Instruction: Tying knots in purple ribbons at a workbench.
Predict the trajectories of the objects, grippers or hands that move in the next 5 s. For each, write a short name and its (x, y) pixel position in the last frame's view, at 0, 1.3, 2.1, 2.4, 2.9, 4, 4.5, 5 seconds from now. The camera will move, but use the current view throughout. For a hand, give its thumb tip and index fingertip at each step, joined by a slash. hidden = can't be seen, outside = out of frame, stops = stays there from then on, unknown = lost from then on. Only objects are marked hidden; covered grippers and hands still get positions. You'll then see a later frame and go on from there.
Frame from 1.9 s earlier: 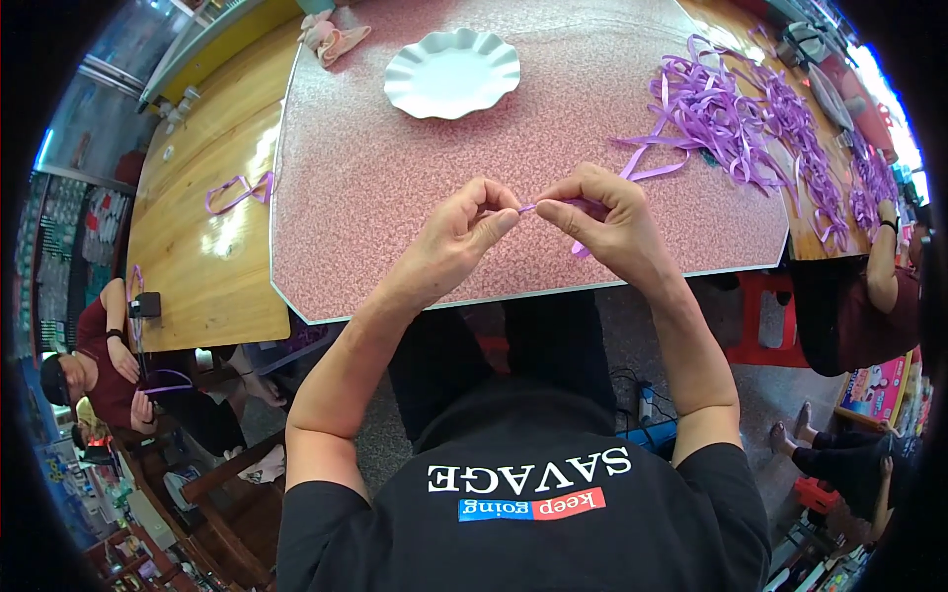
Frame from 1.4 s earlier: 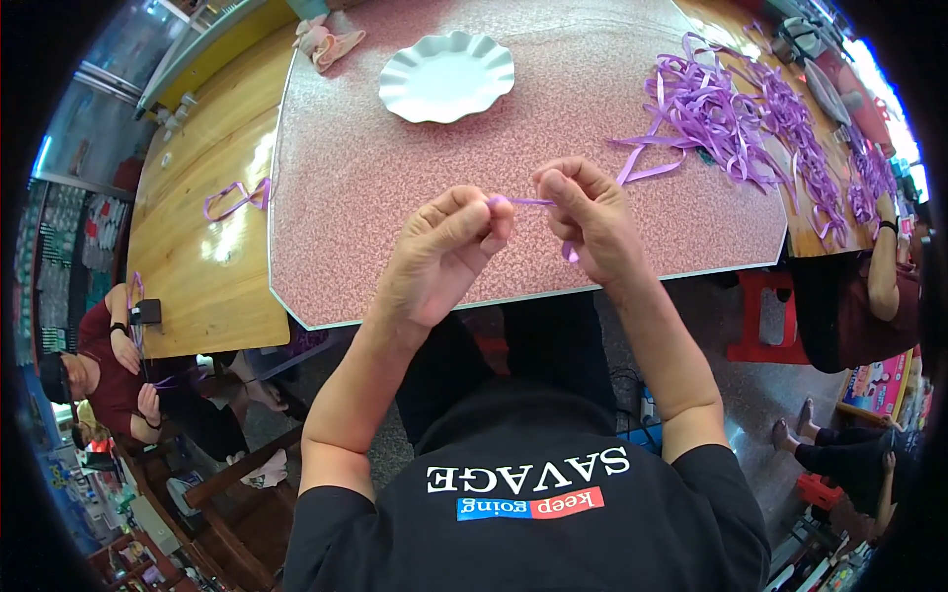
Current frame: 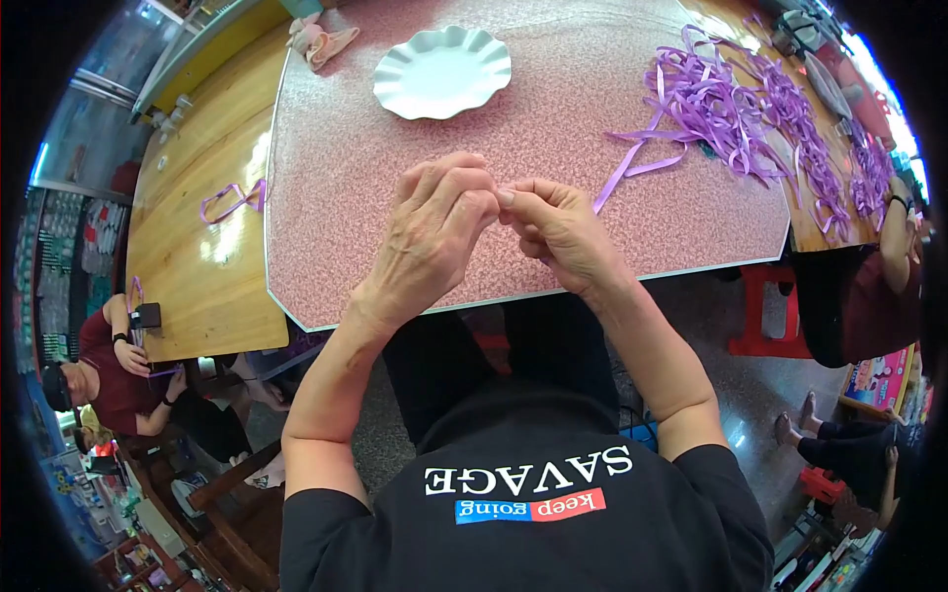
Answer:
purple satin ribbon: (507, 203) (526, 202) (510, 179) (514, 178) (518, 174) (524, 192) stops
left hand: (490, 214)/(491, 205) (496, 192)/(477, 155) (497, 193)/(485, 172) (500, 187)/(500, 181) (508, 192)/(500, 166) (514, 199)/(507, 190) stops
right hand: (502, 192)/(501, 205) (515, 201)/(514, 186) (513, 184)/(506, 183) (517, 185)/(515, 182) (528, 174)/(519, 179) (527, 197)/(523, 195) stops

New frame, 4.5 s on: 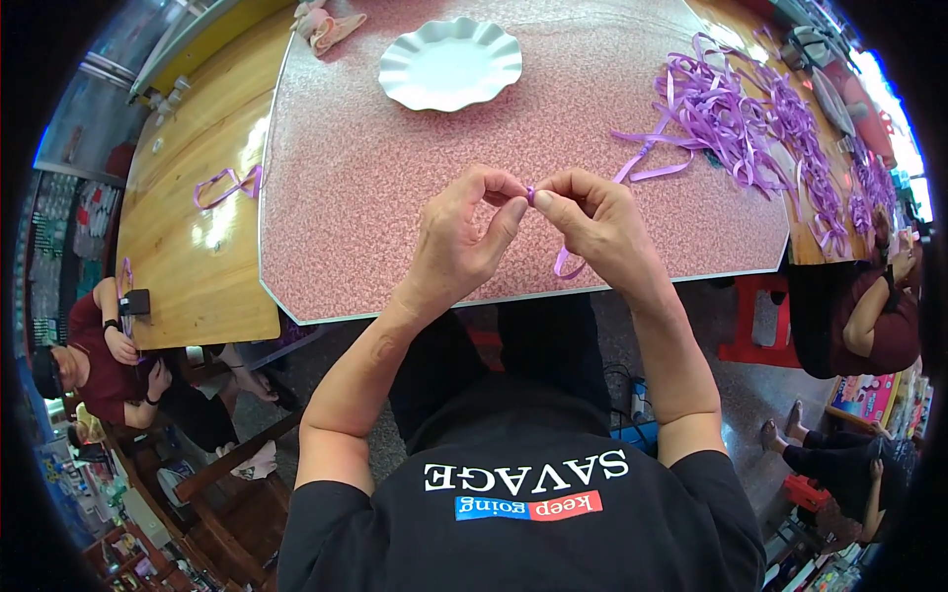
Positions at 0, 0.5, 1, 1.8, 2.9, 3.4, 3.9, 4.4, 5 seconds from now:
purple satin ribbon: (532, 195) (528, 193) (530, 199) (534, 211) (519, 223) (621, 203) (568, 194) (566, 201) (513, 254)
left hand: (523, 204)/(517, 192) (522, 200)/(513, 189) (523, 204)/(515, 194) (518, 222)/(512, 205) (501, 225)/(497, 228) (566, 280)/(580, 223) (443, 204)/(445, 207) (492, 217)/(489, 216) (487, 219)/(485, 226)
right hand: (538, 197)/(534, 200) (536, 201)/(530, 198) (535, 202)/(532, 203) (543, 209)/(540, 214) (530, 219)/(534, 223) (560, 240)/(548, 233) (765, 189)/(756, 182) (662, 171)/(672, 127) (501, 220)/(493, 200)

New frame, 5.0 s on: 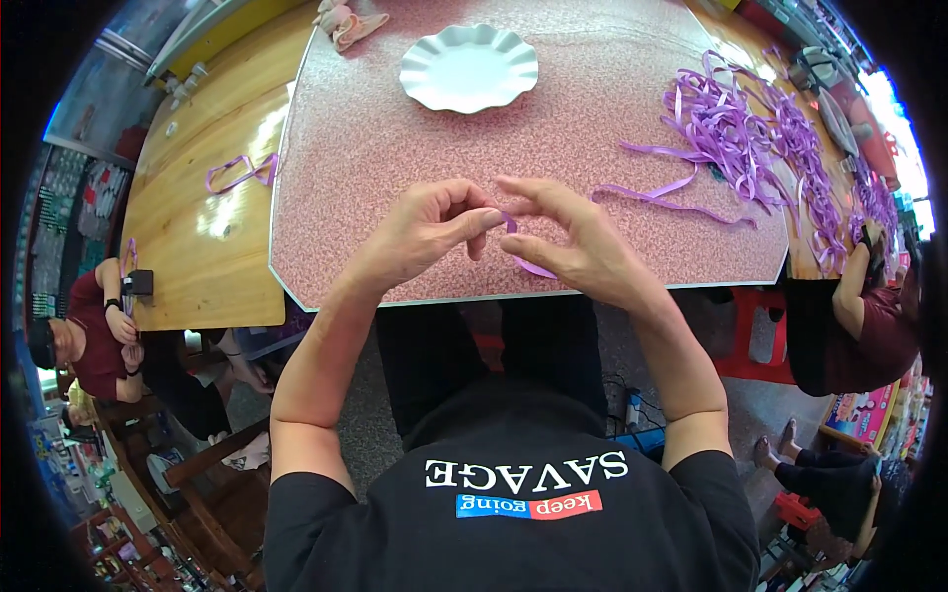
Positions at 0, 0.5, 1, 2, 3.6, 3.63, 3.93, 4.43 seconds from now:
purple satin ribbon: (521, 252) (551, 209) (562, 218) (539, 195) (532, 203) (532, 203) (538, 194) (542, 188)
left hand: (498, 216)/(495, 224) (470, 161)/(488, 198) (519, 192)/(519, 212) (531, 212)/(520, 205) (526, 189)/(521, 159) (525, 192)/(518, 156) (528, 210)/(521, 166) (532, 196)/(514, 160)
right hand: (512, 219)/(504, 198) (520, 214)/(518, 203) (532, 216)/(532, 202) (546, 198)/(538, 209) (538, 209)/(540, 196) (537, 210)/(539, 196) (543, 199)/(543, 192) (551, 191)/(553, 187)

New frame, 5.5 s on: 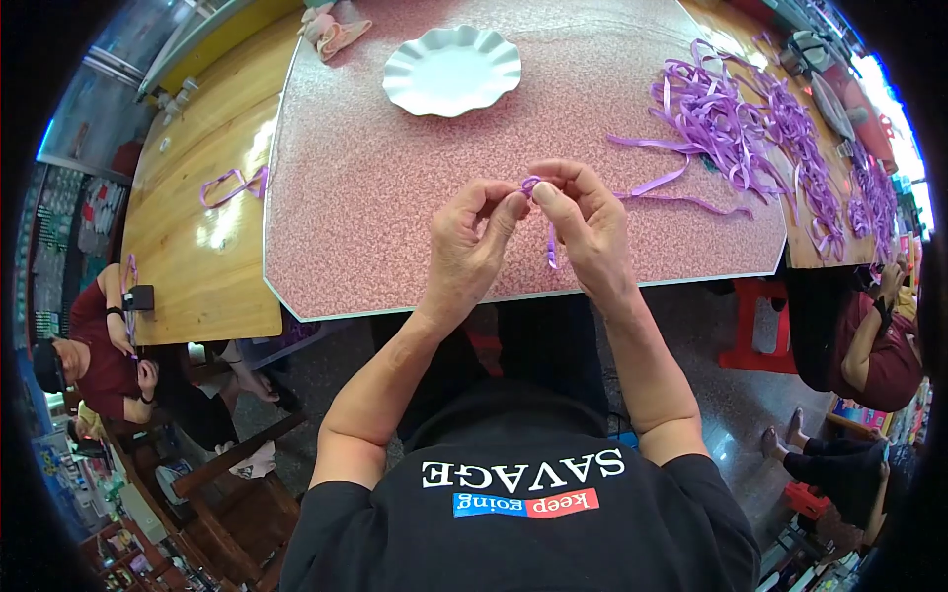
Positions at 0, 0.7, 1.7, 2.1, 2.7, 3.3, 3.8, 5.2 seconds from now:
purple satin ribbon: (532, 186) (569, 269) (545, 202) (517, 199) (523, 206) (515, 214) (523, 202) (526, 187)
left hand: (520, 202)/(522, 195) (506, 207)/(505, 211) (517, 211)/(518, 215) (513, 216)/(506, 209) (518, 223)/(510, 214) (497, 191)/(509, 204) (515, 211)/(512, 195) (519, 206)/(517, 197)
right hand: (540, 181)/(531, 171) (519, 212)/(512, 208) (564, 195)/(552, 178) (519, 207)/(517, 200) (525, 204)/(517, 217) (528, 220)/(524, 208) (529, 218)/(530, 209) (543, 189)/(536, 189)

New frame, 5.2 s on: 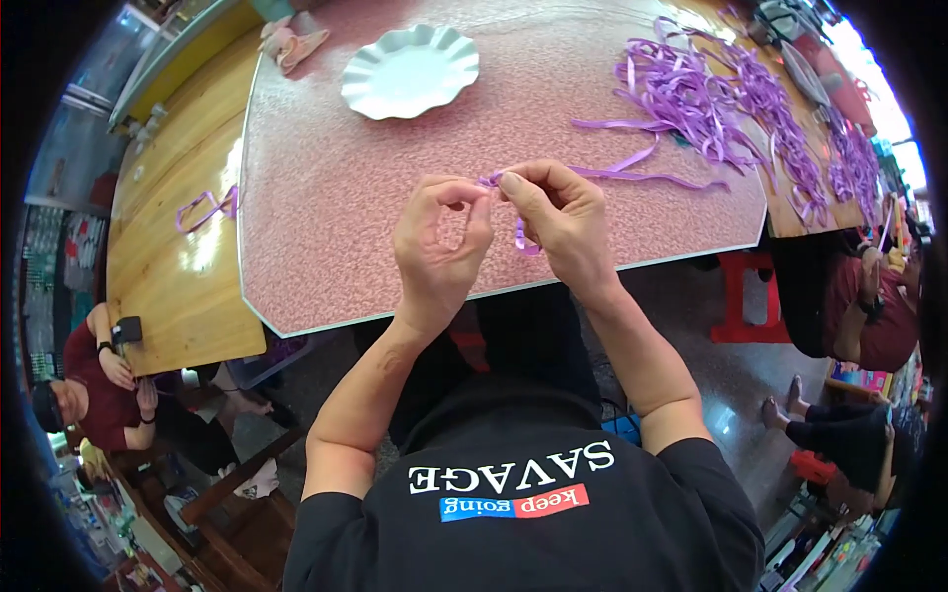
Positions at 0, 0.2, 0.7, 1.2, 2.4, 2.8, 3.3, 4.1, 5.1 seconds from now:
purple satin ribbon: (495, 181) (502, 180) (497, 189) (513, 190) (497, 194) (498, 187) (497, 182) (499, 185) (508, 197)
left hand: (489, 200)/(486, 192) (489, 192)/(488, 185) (473, 177)/(484, 194) (486, 204)/(491, 211) (470, 176)/(484, 180) (489, 197)/(486, 186) (491, 190)/(487, 185) (491, 197)/(486, 191) (505, 211)/(505, 179)
right hand: (513, 180)/(506, 181) (517, 179)/(507, 179) (509, 193)/(503, 189) (533, 168)/(528, 170) (503, 200)/(503, 189) (507, 198)/(505, 187) (507, 183)/(505, 184) (504, 191)/(500, 196) (517, 202)/(513, 200)

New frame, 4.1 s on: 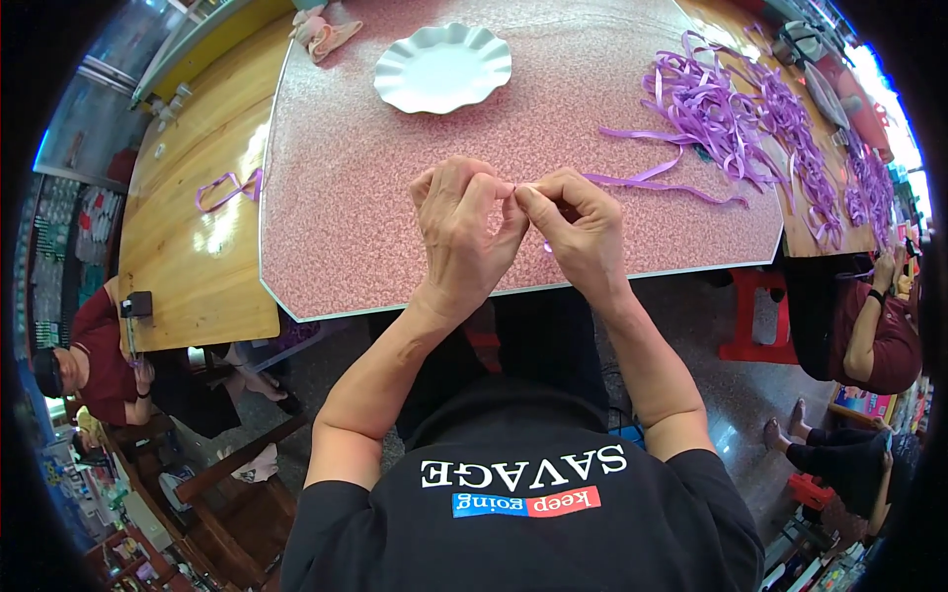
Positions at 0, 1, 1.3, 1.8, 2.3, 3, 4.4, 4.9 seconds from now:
purple satin ribbon: (520, 186) (528, 198) (514, 218) (515, 209) (515, 204) (507, 196) (510, 196) (505, 204)
left hand: (512, 197)/(507, 191) (525, 212)/(527, 180) (495, 226)/(503, 205) (487, 214)/(493, 195) (491, 207)/(494, 191) (493, 206)/(482, 188) (497, 208)/(492, 198) (500, 216)/(484, 205)
right hand: (525, 192)/(520, 197) (537, 203)/(533, 201) (527, 221)/(526, 221) (522, 211)/(529, 211) (526, 203)/(526, 197) (518, 205)/(516, 209) (515, 207)/(515, 204) (515, 205)/(510, 211)

